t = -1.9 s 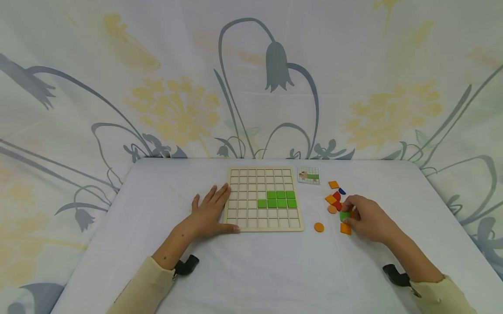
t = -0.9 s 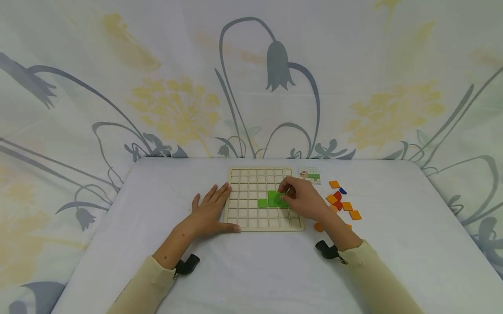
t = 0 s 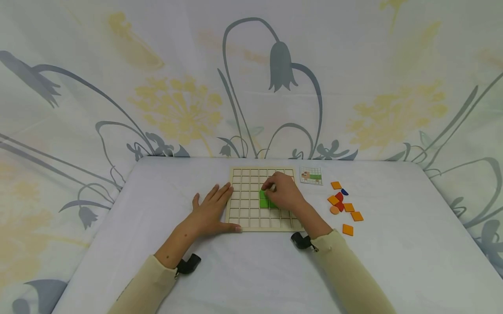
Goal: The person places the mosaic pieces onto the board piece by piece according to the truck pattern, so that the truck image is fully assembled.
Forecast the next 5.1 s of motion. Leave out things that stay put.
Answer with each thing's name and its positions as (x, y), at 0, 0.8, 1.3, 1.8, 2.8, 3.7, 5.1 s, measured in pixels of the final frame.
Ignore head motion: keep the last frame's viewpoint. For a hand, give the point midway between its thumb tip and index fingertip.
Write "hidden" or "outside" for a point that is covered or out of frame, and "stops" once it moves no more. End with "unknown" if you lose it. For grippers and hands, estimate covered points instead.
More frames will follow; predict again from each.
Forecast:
orange square tile: (333, 200) (333, 200) (333, 200) (332, 200) (298, 199) (257, 199) (254, 204)
right hand: (266, 191) (291, 195) (326, 195) (333, 199) (299, 198) (260, 196) (297, 189)

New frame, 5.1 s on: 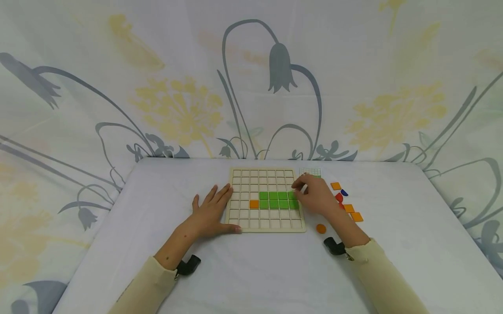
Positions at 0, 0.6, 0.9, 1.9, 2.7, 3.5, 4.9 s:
orange square tile: (336, 186) (334, 186) (333, 186) (331, 187) (299, 183) (259, 188) (253, 195)
right hand: (297, 189) (336, 184) (336, 185) (333, 187) (302, 182) (262, 186) (258, 193)

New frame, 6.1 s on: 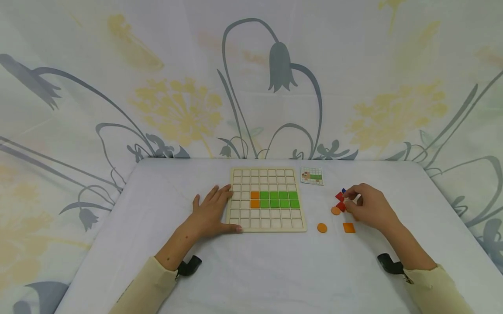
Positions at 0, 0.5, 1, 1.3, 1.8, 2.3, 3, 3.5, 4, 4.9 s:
orange square tile: hidden (350, 207) (346, 205) (331, 199) (301, 195) (272, 188) (255, 184) stops
right hand: (345, 200) (352, 209) (348, 204) (334, 199) (304, 194) (274, 186) (258, 181) (258, 184) (280, 186) (358, 209)

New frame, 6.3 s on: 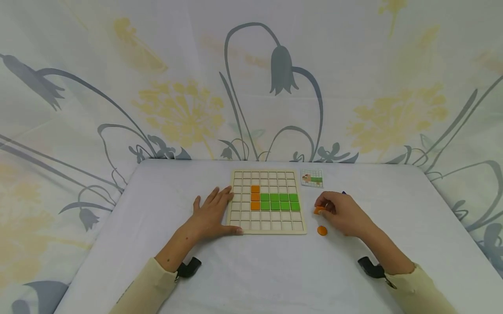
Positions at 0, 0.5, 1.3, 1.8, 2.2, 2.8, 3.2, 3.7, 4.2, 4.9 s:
orange square tile: (319, 209) (283, 201) (245, 199) (245, 205) stops
orange square tile: (349, 230) (349, 230) (349, 230) (349, 230) (349, 230) (349, 230) (349, 230) (348, 230) (338, 224) (290, 212)
right hand: (319, 210) (281, 203) (248, 198) (248, 202) (262, 204) (324, 216) (346, 226) (348, 231) (334, 225) (289, 211)

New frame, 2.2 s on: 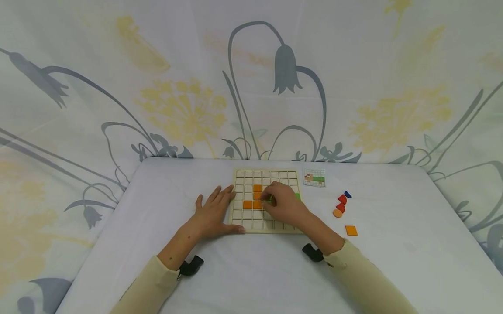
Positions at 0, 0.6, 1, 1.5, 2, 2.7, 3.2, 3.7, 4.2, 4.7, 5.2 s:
orange square tile: (351, 230) (351, 230) (351, 230) (351, 230) (340, 224) (292, 211) (258, 204) (243, 199) (238, 202) (239, 208) (240, 207)
right hand: (264, 203) (326, 216) (348, 226) (350, 231) (336, 225) (292, 211) (260, 204) (246, 198) (243, 199) (243, 203) (260, 205)

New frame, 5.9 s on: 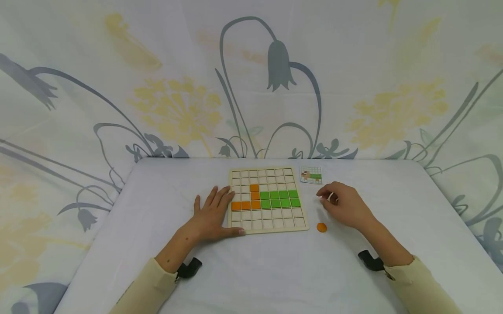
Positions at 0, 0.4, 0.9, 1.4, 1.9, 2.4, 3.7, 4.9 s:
red quarter-circle tile: (339, 196) (339, 196) (343, 194) (344, 193) (339, 191) (309, 186) (244, 186) (245, 189)
right hand: (322, 198) (338, 193) (340, 196) (342, 199) (338, 195) (310, 187) (247, 182) (295, 189)

